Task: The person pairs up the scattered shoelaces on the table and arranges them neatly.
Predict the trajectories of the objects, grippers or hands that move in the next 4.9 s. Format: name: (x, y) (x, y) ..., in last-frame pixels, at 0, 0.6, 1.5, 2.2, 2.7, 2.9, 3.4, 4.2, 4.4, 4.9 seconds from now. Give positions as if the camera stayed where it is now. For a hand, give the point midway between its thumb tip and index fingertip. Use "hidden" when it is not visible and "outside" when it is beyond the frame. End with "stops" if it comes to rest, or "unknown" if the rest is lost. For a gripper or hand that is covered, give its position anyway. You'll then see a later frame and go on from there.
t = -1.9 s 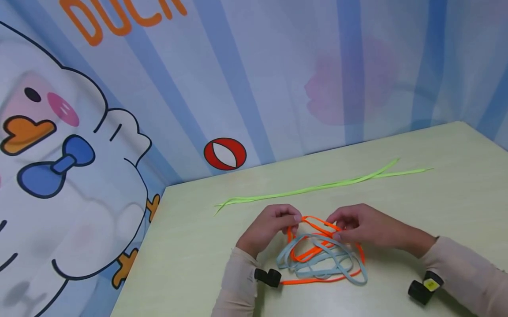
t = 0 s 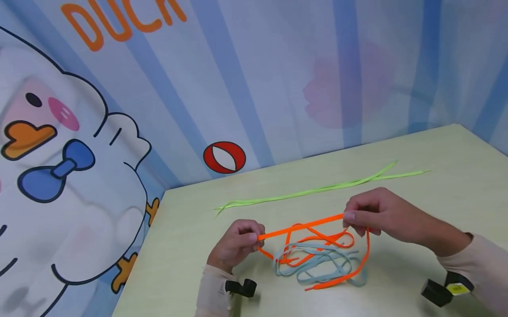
orange shoelace: (303, 226) (302, 216) (307, 208) (309, 203) (313, 198) stops
left hand: (259, 231) (249, 221) (247, 215) (244, 210) (243, 208) (242, 207) (238, 206) (233, 203) stops
right hand: (341, 218) (344, 208) (351, 199) (358, 194) (365, 188) (368, 186) (370, 183) (372, 181) stops

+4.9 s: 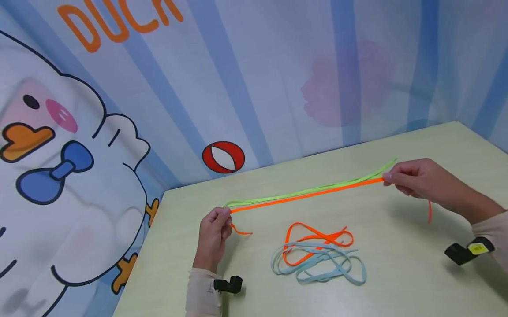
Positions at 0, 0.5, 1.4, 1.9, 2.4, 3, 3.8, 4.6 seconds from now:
orange shoelace: (313, 195) (314, 194) (316, 196) (316, 197) (318, 199) (320, 204) (322, 209) (323, 208)
right hand: (374, 181) (385, 181) (381, 180) (380, 180) (382, 178) (385, 179) (390, 181) (395, 182)

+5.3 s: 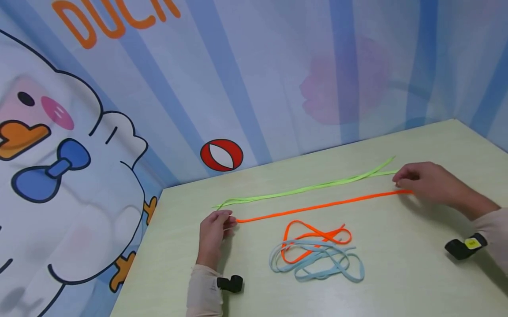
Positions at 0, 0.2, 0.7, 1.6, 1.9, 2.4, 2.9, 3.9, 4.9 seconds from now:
orange shoelace: (314, 234) (314, 234) (314, 234) (314, 234) (314, 234) (314, 234) (315, 234) (314, 234) (317, 224)
left hand: (231, 207) (236, 208) (245, 208) (260, 213) (266, 217) (280, 226) (286, 230) (288, 236) (289, 236)
right hand: (382, 180) (376, 180) (370, 186) (355, 200) (349, 206) (340, 216) (335, 226) (336, 236) (337, 226)

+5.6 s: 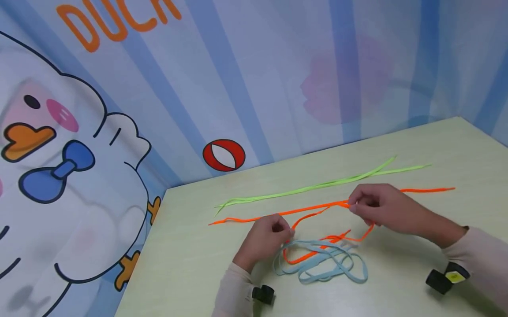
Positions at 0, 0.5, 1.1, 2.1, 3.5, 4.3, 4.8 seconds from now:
orange shoelace: (324, 210) (321, 207) (318, 197) (315, 194) stops
left hand: (289, 227) (279, 212) (250, 205) (239, 203) stops
right hand: (342, 205) (362, 184) (368, 179) (368, 178) (369, 175) (370, 179) (373, 178)

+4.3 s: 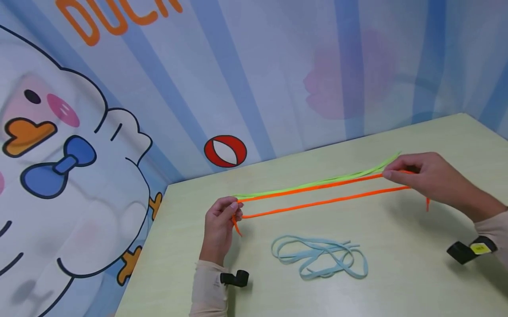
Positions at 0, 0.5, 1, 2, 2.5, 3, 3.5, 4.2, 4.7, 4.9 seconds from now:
orange shoelace: (317, 188) (316, 187) (318, 189) (322, 193) (324, 194) (324, 196) (325, 198) stops
left hand: (238, 196) (237, 197) (237, 200) (234, 202) (234, 204) (233, 205) (230, 206) (231, 207) (228, 206) (226, 205)
right hand: (373, 176) (376, 175) (379, 175) (385, 174) (389, 177) (394, 177) (397, 180) (400, 178) stops

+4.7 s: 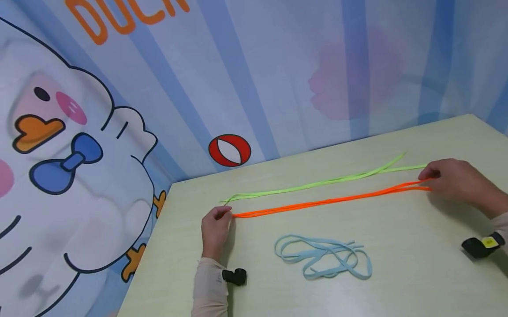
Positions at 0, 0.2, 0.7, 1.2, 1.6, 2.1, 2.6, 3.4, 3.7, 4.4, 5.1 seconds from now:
light blue shoelace: (326, 255) (326, 255) (326, 255) (326, 255) (326, 255) (326, 255) (326, 255) (339, 259) (342, 260) (342, 256) (342, 248)
left hand: (232, 205) (230, 204) (236, 202) (258, 206) (275, 213) (292, 223) (306, 234) (320, 248) (325, 249) (320, 237) (330, 220)
right hand: (410, 180) (409, 178) (402, 177) (388, 181) (374, 188) (355, 204) (345, 225) (346, 238) (349, 237) (351, 225) (339, 218)

